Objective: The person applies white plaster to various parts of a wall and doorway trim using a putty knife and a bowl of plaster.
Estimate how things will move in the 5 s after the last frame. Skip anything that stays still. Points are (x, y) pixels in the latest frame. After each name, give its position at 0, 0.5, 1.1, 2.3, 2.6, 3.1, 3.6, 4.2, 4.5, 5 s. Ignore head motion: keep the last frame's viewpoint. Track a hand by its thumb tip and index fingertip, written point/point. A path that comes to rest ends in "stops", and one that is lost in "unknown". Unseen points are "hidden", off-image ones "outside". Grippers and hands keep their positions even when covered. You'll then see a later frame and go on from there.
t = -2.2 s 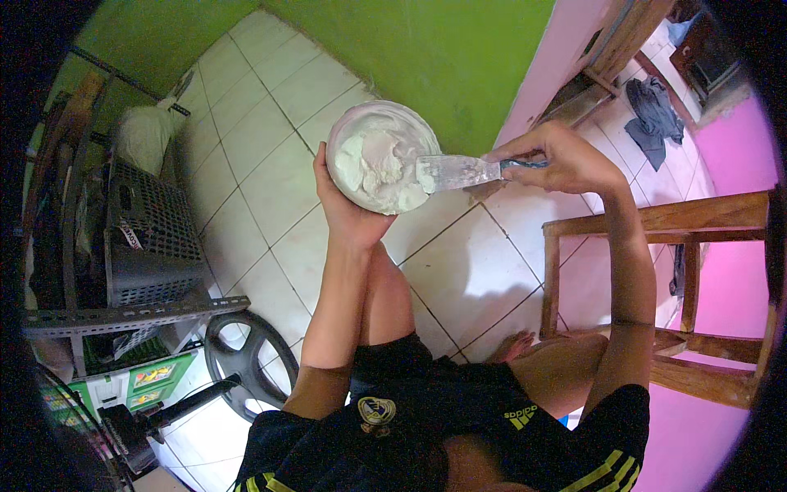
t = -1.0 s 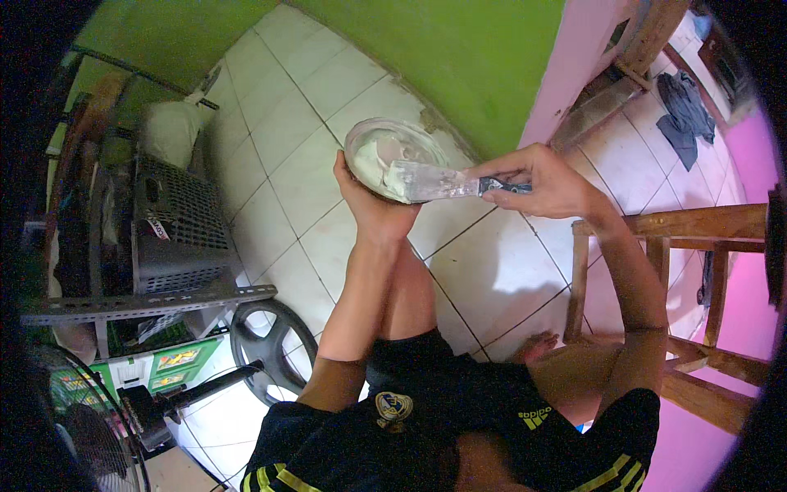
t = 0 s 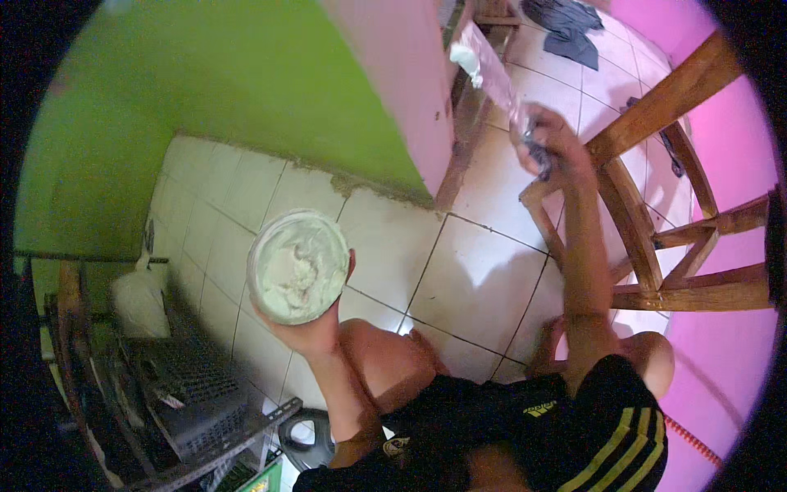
round tub of white plaster: (299, 266) (280, 278) (287, 270) (292, 264) stops
putty knife with dark handle: (507, 98) (455, 166) (444, 158) (414, 154) (415, 152) (442, 145) (452, 154) (427, 165) (437, 160) (424, 159)
left hand: (250, 290)/(270, 245) (242, 293)/(263, 258) (249, 279)/(272, 246) (253, 273)/(270, 239) (253, 273)/(272, 239) unknown
right hand: (528, 130)/(502, 113) (458, 183)/(459, 170) (446, 181)/(451, 166) (408, 168)/(420, 146) (410, 160)/(419, 145) (440, 158)/(440, 146) (449, 179)/(455, 159) (422, 187)/(430, 166) (429, 180)/(439, 161) (416, 182)/(426, 161)

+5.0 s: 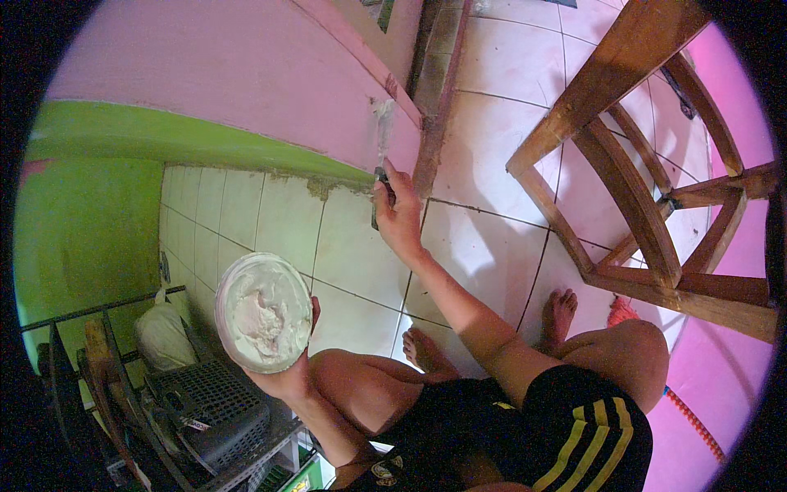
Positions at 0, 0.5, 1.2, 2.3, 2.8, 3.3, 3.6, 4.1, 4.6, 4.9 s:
round tub of white plaster: (262, 312) (261, 313) (263, 313) hidden hidden (265, 310) (273, 314) (264, 321) (257, 331) (259, 310)
putty knife with dark handle: (381, 157) (366, 159) (395, 171) (398, 143) (393, 152) (420, 138) (406, 163) (457, 151) (461, 112) (461, 94)
right hand: (379, 185)/(384, 159) (364, 187)/(369, 154) (423, 191)/(409, 159) (413, 171)/(404, 143) (407, 184)/(395, 150) (437, 170)/(426, 143) (419, 179)/(406, 152) (485, 161)/(465, 143) (491, 133)/(464, 106) (488, 121)/(469, 97)

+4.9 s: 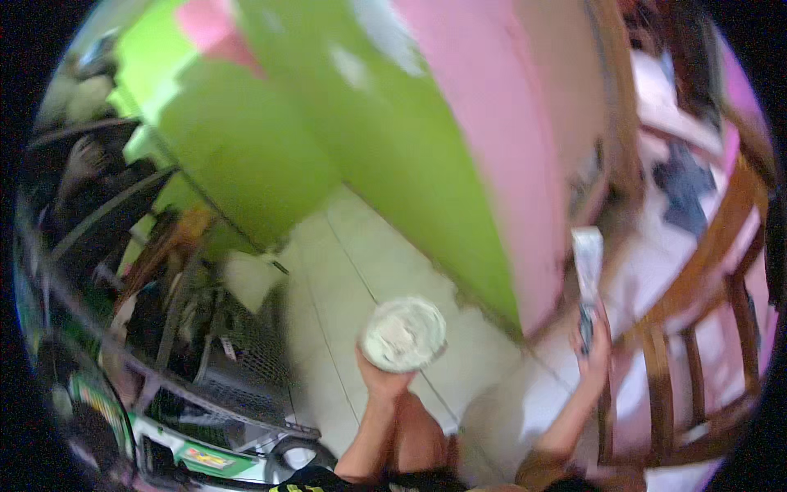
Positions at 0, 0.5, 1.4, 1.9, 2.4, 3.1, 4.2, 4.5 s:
round tub of white plaster: (403, 335) (393, 339) (391, 338) (390, 338) (389, 338) hidden hidden (388, 338)
putty knife with dark handle: (588, 292) (556, 305) (553, 298) (555, 297) (560, 302) (550, 302) (523, 304) (537, 305)
left hand: (389, 344)/(391, 317) (363, 335)/(393, 319) unknown
right hand: (594, 313)/(591, 295) (556, 325)/(560, 309) (554, 323)/(557, 308) (556, 325)/(559, 313) (563, 322)/(566, 304) (551, 318)/(555, 297) (513, 328)/(529, 305) (525, 327)/(540, 305)

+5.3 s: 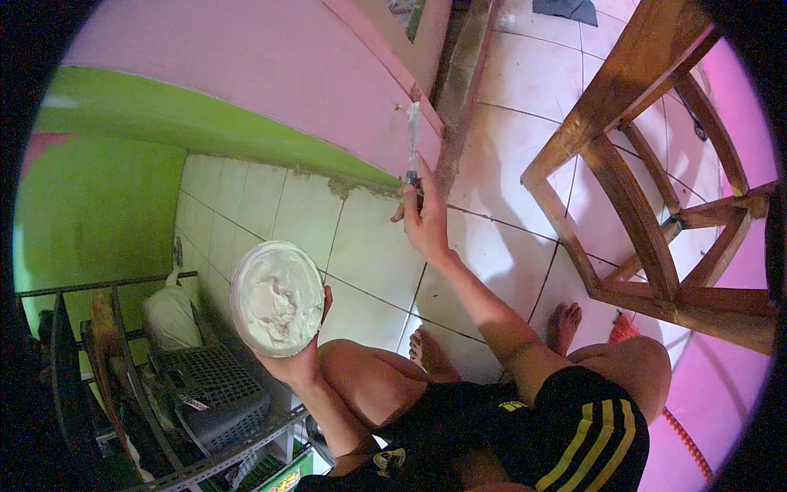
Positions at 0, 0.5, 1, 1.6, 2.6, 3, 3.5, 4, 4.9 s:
round tub of white plaster: (278, 299) (273, 287) (289, 291) (303, 287) hidden hidden (289, 295) stops
putty knife with dark handle: (412, 160) (388, 194) (389, 273) (372, 295) (455, 153) (436, 156) (428, 158) (418, 158) (406, 145)
left hand: (241, 319)/(255, 281) (232, 313)/(247, 270) (237, 317)/(257, 276) (249, 301)/(279, 265) unknown
right hand: (411, 189)/(417, 156) (401, 225)/(396, 180) (422, 265)/(393, 256) (404, 290)/(375, 284) (462, 174)/(460, 150) (441, 175)/(446, 153) (430, 181)/(436, 158) (414, 180)/(424, 155) (409, 131)/(402, 130)

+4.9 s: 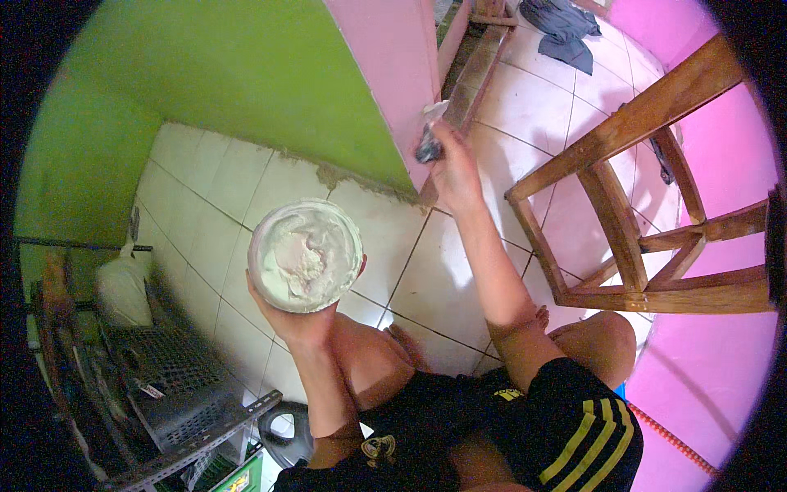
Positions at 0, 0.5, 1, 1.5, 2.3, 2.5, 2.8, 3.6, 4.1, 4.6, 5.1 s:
putty knife with dark handle: (430, 135) (461, 98) (452, 152) (436, 148) (424, 148) (420, 152) (414, 145) (409, 133) (470, 148) (456, 144) (455, 145)
right hand: (437, 123)/(428, 122) (471, 87)/(464, 89) (446, 167)/(449, 155) (429, 167)/(437, 148) (416, 170)/(430, 146) (412, 169)/(426, 145) (405, 158)/(421, 138) (402, 124)/(411, 118) (476, 164)/(471, 146) (465, 169)/(464, 146) (460, 169)/(460, 143)

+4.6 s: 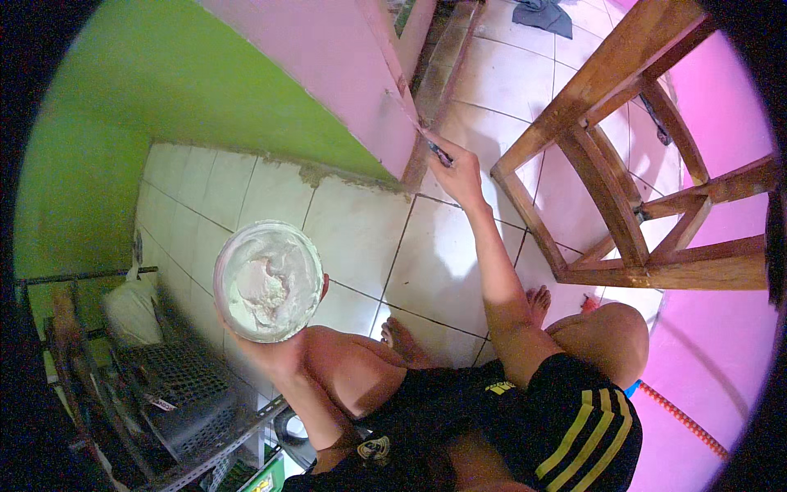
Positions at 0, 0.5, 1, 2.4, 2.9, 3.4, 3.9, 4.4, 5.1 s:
putty knife with dark handle: (421, 130) (418, 132) (417, 132) (389, 151) (423, 119) (404, 138) (432, 114) (418, 120) (415, 123)
right hand: (434, 155)/(429, 131) (428, 156)/(423, 129) (423, 155)/(421, 129) (397, 176)/(392, 146) (435, 141)/(429, 120) (412, 160)/(406, 138) (443, 134)/(437, 116) (434, 141)/(429, 122) (428, 146)/(424, 131)

